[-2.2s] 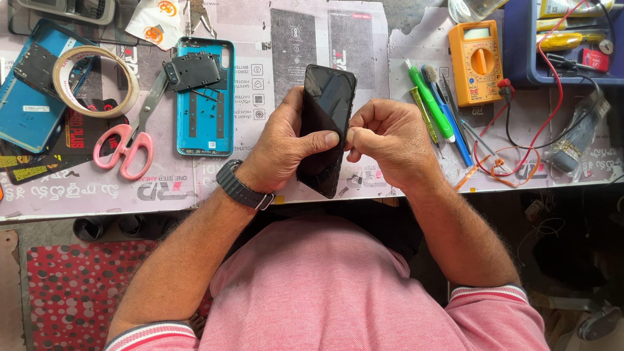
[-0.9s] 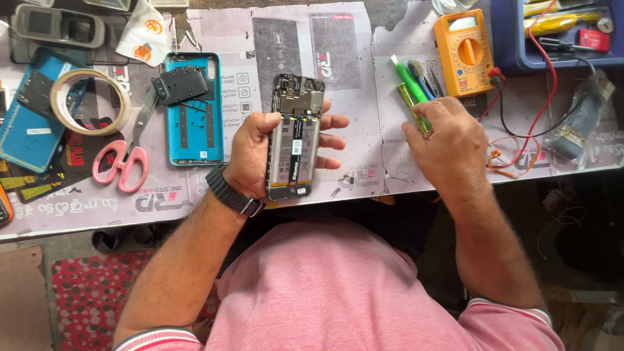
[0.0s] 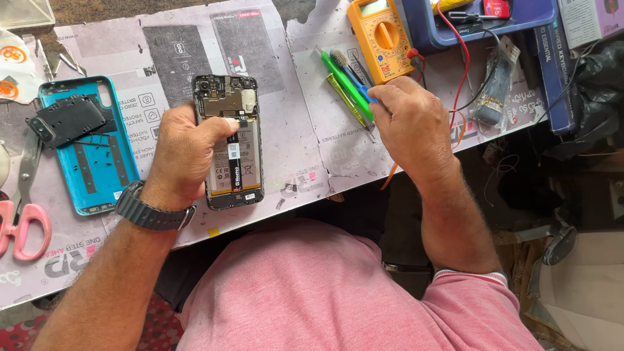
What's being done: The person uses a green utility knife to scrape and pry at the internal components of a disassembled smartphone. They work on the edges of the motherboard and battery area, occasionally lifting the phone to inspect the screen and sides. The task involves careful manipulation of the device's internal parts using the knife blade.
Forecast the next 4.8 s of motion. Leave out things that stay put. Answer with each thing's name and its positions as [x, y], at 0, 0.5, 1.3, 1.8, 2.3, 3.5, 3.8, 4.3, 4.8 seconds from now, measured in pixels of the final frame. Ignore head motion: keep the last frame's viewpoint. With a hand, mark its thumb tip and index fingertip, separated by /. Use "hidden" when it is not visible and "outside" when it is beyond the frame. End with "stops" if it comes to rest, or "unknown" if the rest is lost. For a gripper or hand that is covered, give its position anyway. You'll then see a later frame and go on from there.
disassembled smartphone: [229, 142] [228, 137] [237, 144] [238, 147] [243, 153] stops
green utility knife: [348, 86] [348, 86] [343, 86] [335, 99] [318, 171] [316, 155] stops
left hand: [232, 123]/[240, 110] [234, 120]/[218, 105] [238, 132]/[195, 97] [228, 145]/[209, 115] [234, 152]/[211, 125] [235, 155]/[212, 135] stops
right hand: [371, 104]/[373, 93] [373, 106]/[376, 96] [351, 110]/[355, 91] [350, 121]/[351, 93] [336, 176]/[320, 166] [342, 158]/[328, 153] [329, 163]/[327, 154] stops

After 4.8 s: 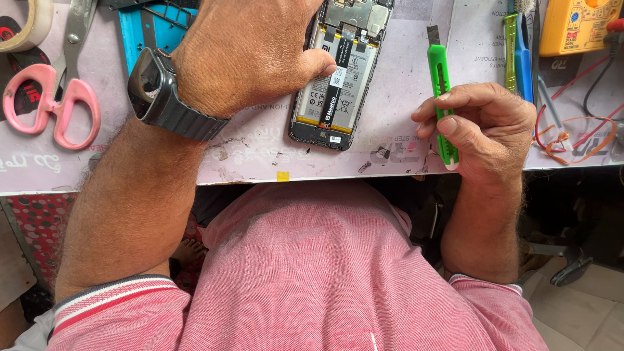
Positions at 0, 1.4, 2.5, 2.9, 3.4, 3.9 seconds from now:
green utility knife: [444, 102] [447, 107] [504, 99] [492, 36] [464, 37] [479, 31]
left hand: [331, 64]/[313, 21] [331, 64]/[328, 2] [334, 72]/outside [334, 73]/outside [349, 61]/outside [337, 39]/outside
right hand: [443, 121]/[443, 107] [468, 172]/[447, 82] [527, 165]/[490, 72] [493, 40]/[472, 26] [455, 44]/[464, 22] [473, 34]/[481, 17]

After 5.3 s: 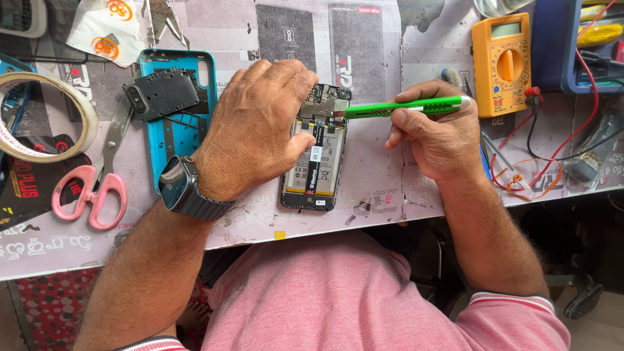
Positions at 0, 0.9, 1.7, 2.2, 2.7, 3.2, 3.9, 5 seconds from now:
green utility knife: [404, 107] [404, 107] [403, 107] [403, 108] [418, 93] [446, 99] [415, 168] [436, 154]
left hand: [310, 141]/[313, 80] [311, 141]/[314, 82] [311, 141]/[313, 83] [311, 141]/[313, 83] [280, 95]/[297, 47] [278, 92]/[294, 47] [277, 109]/[281, 105] unknown
right hand: [401, 113]/[404, 100] [401, 108]/[403, 100] [400, 107]/[401, 101] [402, 107]/[402, 102] [418, 99]/[420, 85] [442, 97]/[447, 90] [417, 181]/[411, 161] [433, 168]/[430, 150]

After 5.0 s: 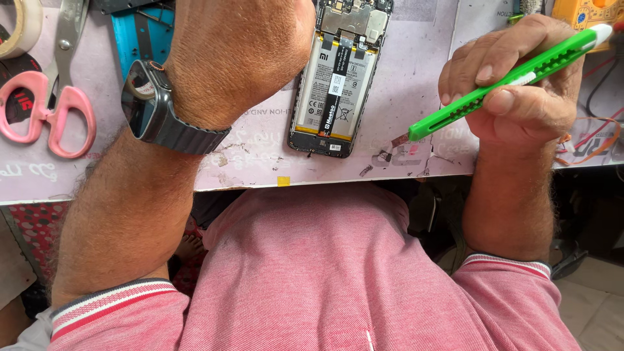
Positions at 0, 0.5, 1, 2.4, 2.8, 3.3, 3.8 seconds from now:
disassembled smartphone: [339, 75] [339, 75] [338, 77] [338, 87] stops
green utility knife: [505, 83] [513, 76] [492, 22] [473, 47] [463, 48] [462, 45] [466, 39]
right hand: [497, 102]/[496, 76] [503, 91]/[505, 68] [479, 31]/[490, 15] [471, 50]/[482, 39] [459, 50]/[469, 36] [466, 47]/[469, 41] [473, 36]/[476, 29]

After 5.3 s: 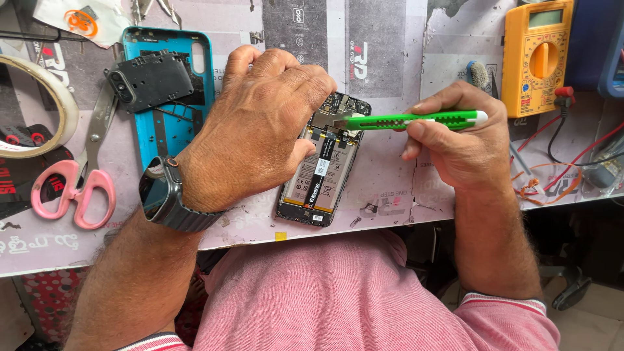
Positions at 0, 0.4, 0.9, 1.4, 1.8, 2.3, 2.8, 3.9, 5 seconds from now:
green utility knife: [413, 121] [411, 126] [417, 128] [416, 122] [416, 122] [447, 132] [423, 143] [393, 163] [384, 156]
left hand: [308, 143]/[332, 87] [307, 143]/[333, 86] [311, 147]/[333, 89] [312, 147]/[333, 87] [304, 135]/[326, 98] [318, 173]/[332, 83] [318, 198]/[334, 86] [304, 173]/[306, 69] [305, 176]/[303, 71]
right hand: [416, 124]/[423, 111] [411, 132]/[421, 117] [414, 135]/[425, 119] [418, 125]/[423, 113] [419, 127]/[423, 115] [443, 137]/[450, 123] [415, 150]/[429, 132] [378, 167]/[391, 154] [376, 164]/[388, 150]

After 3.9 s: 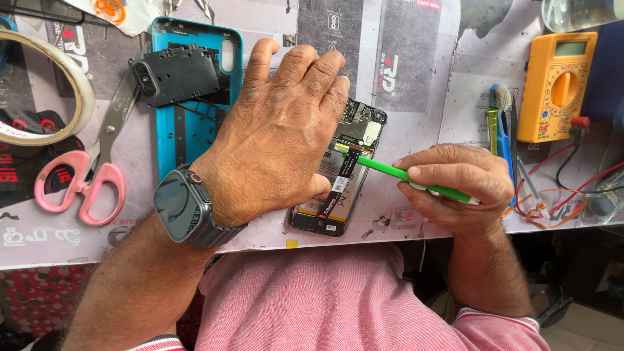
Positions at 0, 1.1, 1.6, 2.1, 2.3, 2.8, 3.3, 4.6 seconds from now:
disassembled smartphone: [336, 168] [338, 169] [341, 169] [345, 165] [344, 163] [344, 170] [343, 168] [346, 157]
green utility knife: [416, 179] [408, 171] [453, 151] [458, 155] [459, 156] [453, 129] [410, 145] [483, 126]
left hand: [322, 180]/[338, 75] [322, 182]/[335, 76] [327, 182]/[340, 72] [325, 182]/[344, 81] [326, 181]/[343, 79] [350, 143]/[327, 79] [344, 184]/[316, 113] [353, 143]/[369, 116]
right hand: [398, 181]/[416, 170] [397, 177]/[413, 166] [446, 151]/[465, 145] [453, 153]/[471, 145] [453, 155]/[471, 146] [427, 153]/[442, 133] [372, 184]/[410, 152] [456, 132]/[471, 114]

